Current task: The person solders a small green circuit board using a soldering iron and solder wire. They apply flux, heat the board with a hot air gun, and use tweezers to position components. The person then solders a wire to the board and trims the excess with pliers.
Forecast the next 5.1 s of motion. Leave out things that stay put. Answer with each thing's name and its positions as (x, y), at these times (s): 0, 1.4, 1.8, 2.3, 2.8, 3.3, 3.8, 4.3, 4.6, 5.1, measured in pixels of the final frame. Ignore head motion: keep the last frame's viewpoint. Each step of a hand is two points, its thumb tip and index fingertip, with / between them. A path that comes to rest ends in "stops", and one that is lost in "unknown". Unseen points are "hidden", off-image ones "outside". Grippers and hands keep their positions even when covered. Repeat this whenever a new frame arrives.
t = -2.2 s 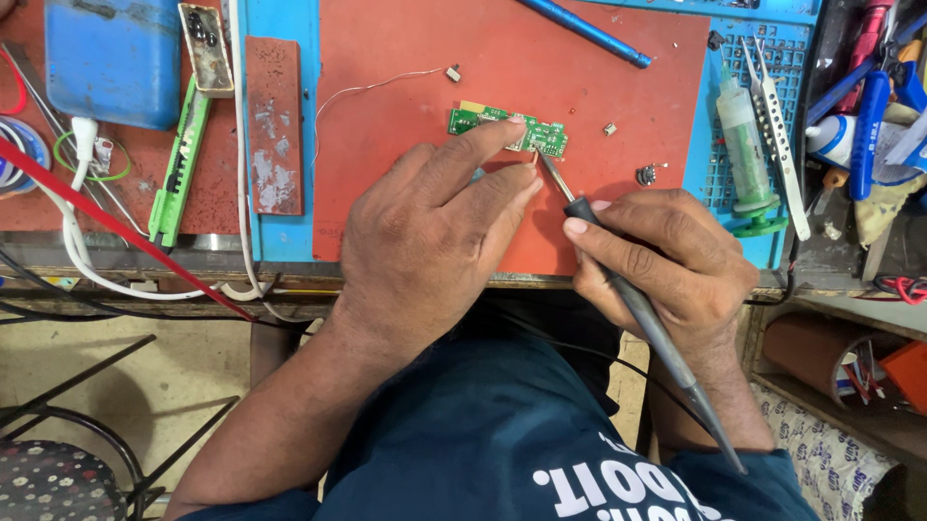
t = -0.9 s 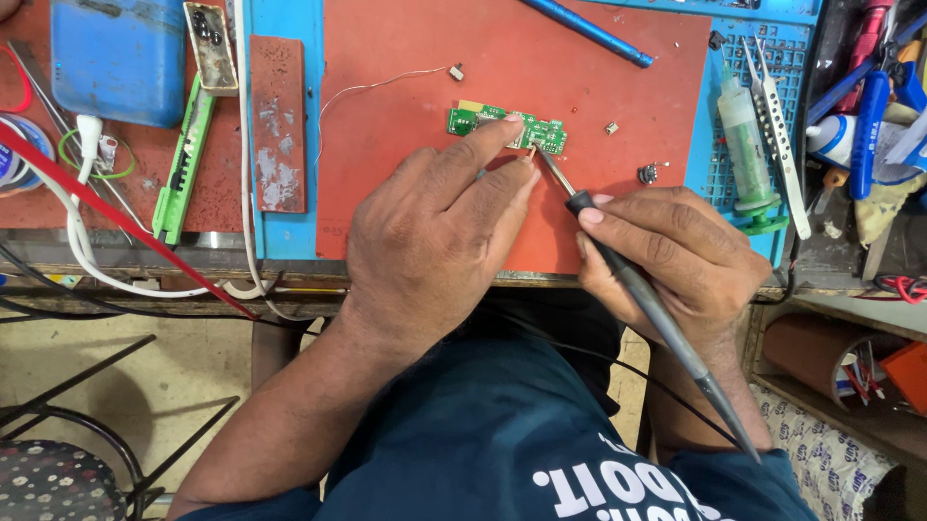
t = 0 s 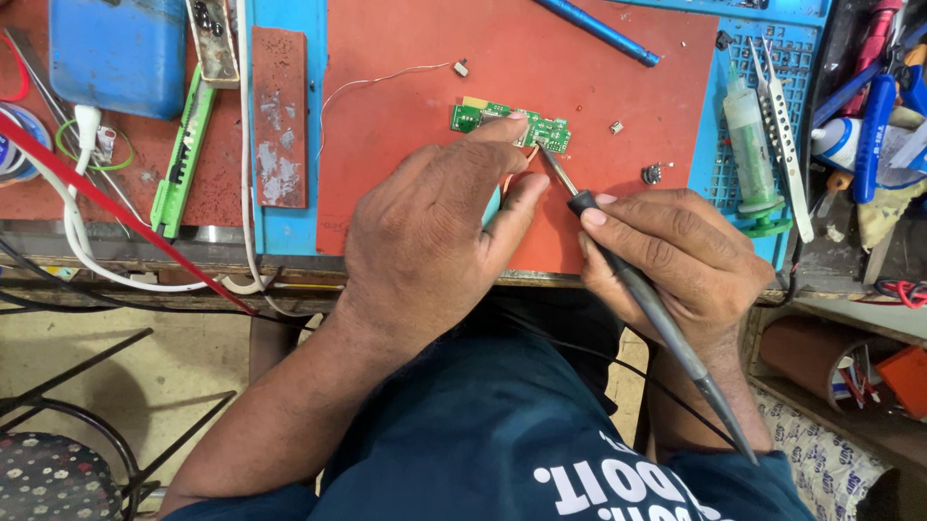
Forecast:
left hand: (538, 186)/(513, 160) (533, 188)/(503, 173) (530, 186)/(498, 175) (532, 187)/(498, 179) (531, 187)/(508, 150) (535, 186)/(503, 175) (541, 184)/(506, 167) (536, 189)/(508, 176) stops

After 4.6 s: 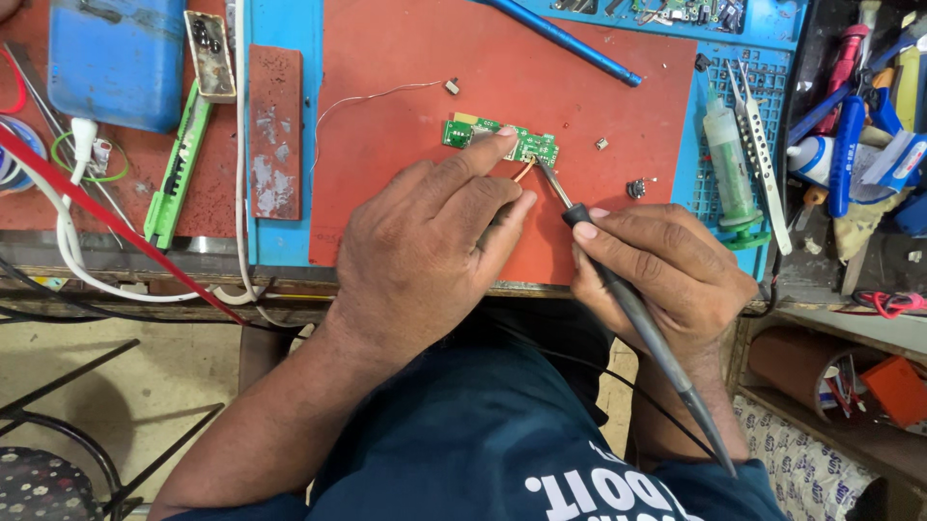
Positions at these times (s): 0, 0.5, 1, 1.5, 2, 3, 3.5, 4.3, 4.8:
grey and black soldering iron: (634, 308) (630, 307) (629, 305) (637, 310) (634, 311) (673, 316) (684, 316) (666, 345) (702, 328)
left hand: (527, 208)/(503, 193) (526, 209)/(505, 195) (526, 205)/(505, 191) (528, 206)/(504, 191) (506, 200)/(520, 165) (517, 202)/(497, 198) (530, 242)/(516, 231) (535, 362)/(560, 347) (538, 202)/(547, 182)
right hand: (577, 244)/(584, 226) (571, 245)/(578, 228) (573, 244)/(580, 226) (577, 245)/(588, 229) (575, 248)/(583, 227) (609, 252)/(640, 226) (627, 269)/(649, 238) (580, 331)/(640, 279) (677, 286)/(688, 242)

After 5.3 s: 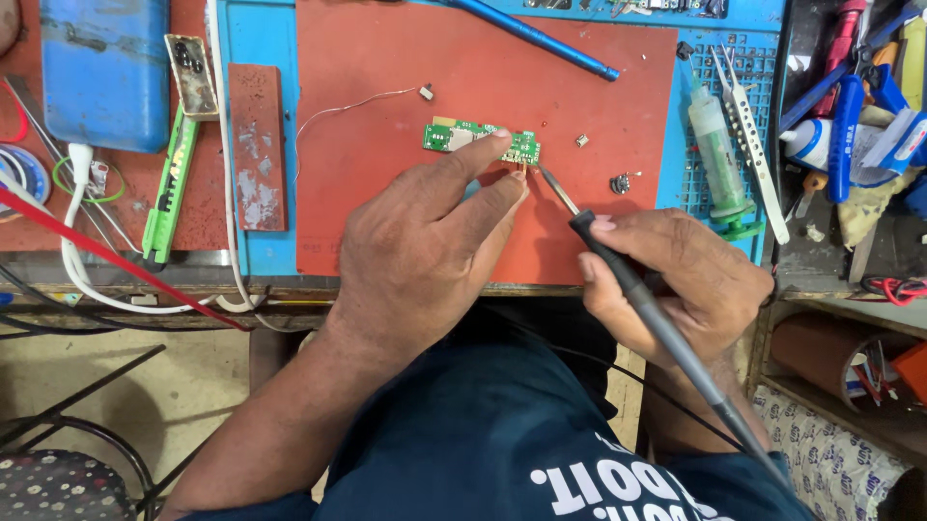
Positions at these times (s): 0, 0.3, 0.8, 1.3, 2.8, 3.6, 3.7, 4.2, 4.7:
right hand: (591, 248)/(611, 220) (584, 244)/(599, 212) (570, 245)/(582, 214) (570, 242)/(577, 218) (574, 246)/(585, 217) (573, 243)/(589, 214) (577, 247)/(591, 222) stops

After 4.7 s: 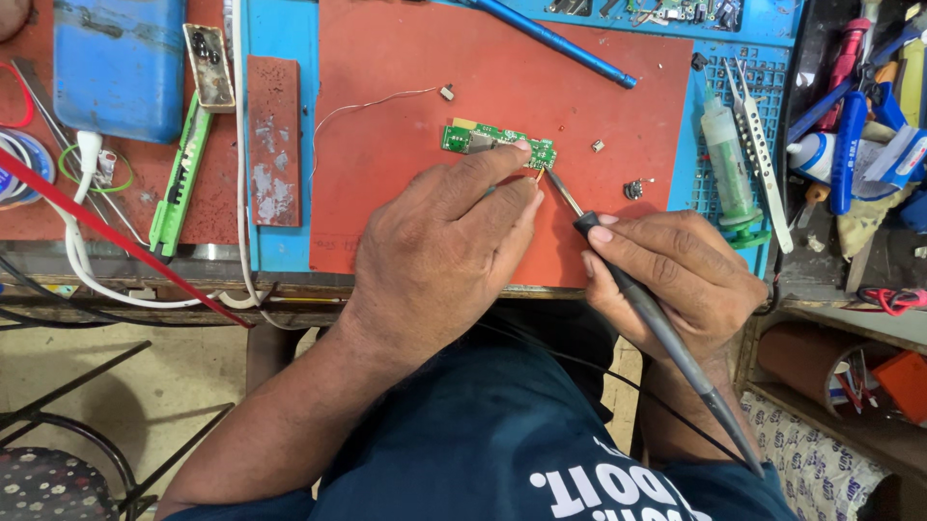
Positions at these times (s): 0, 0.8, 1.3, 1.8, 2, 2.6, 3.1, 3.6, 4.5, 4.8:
left hand: (531, 207)/(531, 185) (530, 207)/(527, 187) (528, 205)/(527, 178) (533, 199)/(524, 181) (532, 199)/(523, 181) (530, 198)/(520, 180) (529, 201)/(515, 200) (530, 209)/(520, 198) (532, 208)/(529, 188) (533, 206)/(525, 189)
right hand: (588, 251)/(601, 230) (598, 258)/(619, 231) (584, 249)/(602, 221) (583, 245)/(596, 223) (581, 246)/(593, 224) stops

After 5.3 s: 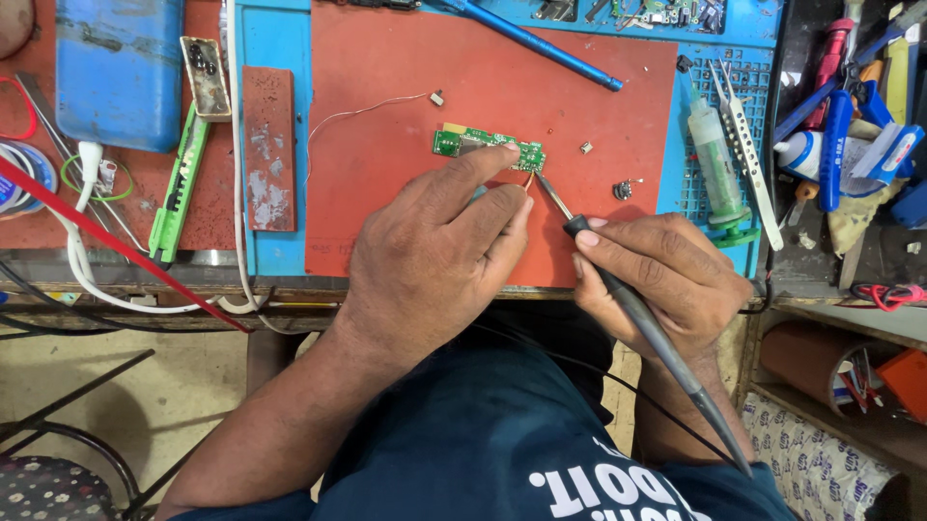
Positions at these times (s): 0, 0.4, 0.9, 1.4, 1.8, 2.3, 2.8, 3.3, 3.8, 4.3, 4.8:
grey and black soldering iron: (640, 317) (653, 319) (637, 314) (634, 314) (662, 316) (713, 309) (781, 348) (860, 136) outside outside (816, 320)
teal spool of copper desoldering wick: (479, 195) hidden hidden hidden hidden (494, 256) (478, 312) (443, 331) (434, 235) (434, 224) (529, 351)
blue-handled cutting pliers: (836, 110) (836, 110) (836, 110) (836, 110) (836, 110) (836, 110) (836, 110) (836, 110) (836, 110) outside (654, 287)
left hand: (523, 212)/(513, 199) (520, 210)/(510, 200) (522, 204)/(512, 190) (524, 203)/(509, 191) (522, 210)/(503, 212) (534, 235)/(527, 226) (428, 258)/(432, 256) (451, 259)/(456, 251) (490, 200)/(485, 177) (491, 185)/(494, 164) (602, 373)/(604, 361)
right hand: (576, 252)/(585, 236) (585, 256)/(601, 236) (574, 247)/(580, 227) (573, 247)/(579, 230) (601, 258)/(621, 234) (687, 294)/(650, 230) (761, 246)/(792, 236) (813, 111)/(910, 45) (921, 63)/outside outside (653, 344)/(822, 264)

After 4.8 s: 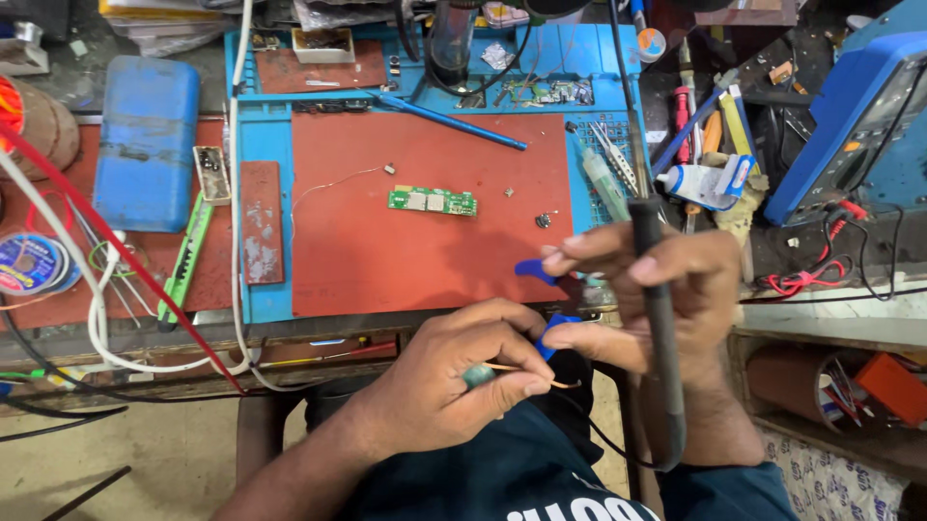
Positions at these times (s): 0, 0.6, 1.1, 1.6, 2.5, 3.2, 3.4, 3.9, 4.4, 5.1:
grey and black soldering iron: (658, 301) (582, 304) (569, 328) (562, 320) (567, 322) (707, 255) (728, 176) (601, 354) (595, 348) (605, 347)
teal spool of copper desoldering wick: (479, 376) (458, 380) hidden hidden hidden (385, 305) (393, 294) hidden hidden hidden
blue-handled cutting pliers: (552, 301) (533, 297) (518, 309) (509, 300) (512, 297) (678, 192) (701, 151) (684, 151) stops
left hand: (538, 384)/(541, 376) (527, 397)/(528, 385) (443, 298)/(436, 278) (440, 294)/(432, 280) (443, 294)/(436, 278) (434, 272)/(426, 259) (437, 258)/(427, 247) (509, 355)/(499, 343) (482, 353)/(486, 336) (455, 275)/(457, 252)
right hand: (566, 348)/(643, 260) (564, 342)/(540, 263) (511, 348)/(523, 287) (500, 340)/(508, 277) (505, 331)/(509, 281) (647, 214)/(692, 180) (692, 165)/(729, 140) (539, 342)/(577, 317) (532, 329)/(565, 312) (550, 310)/(567, 291)

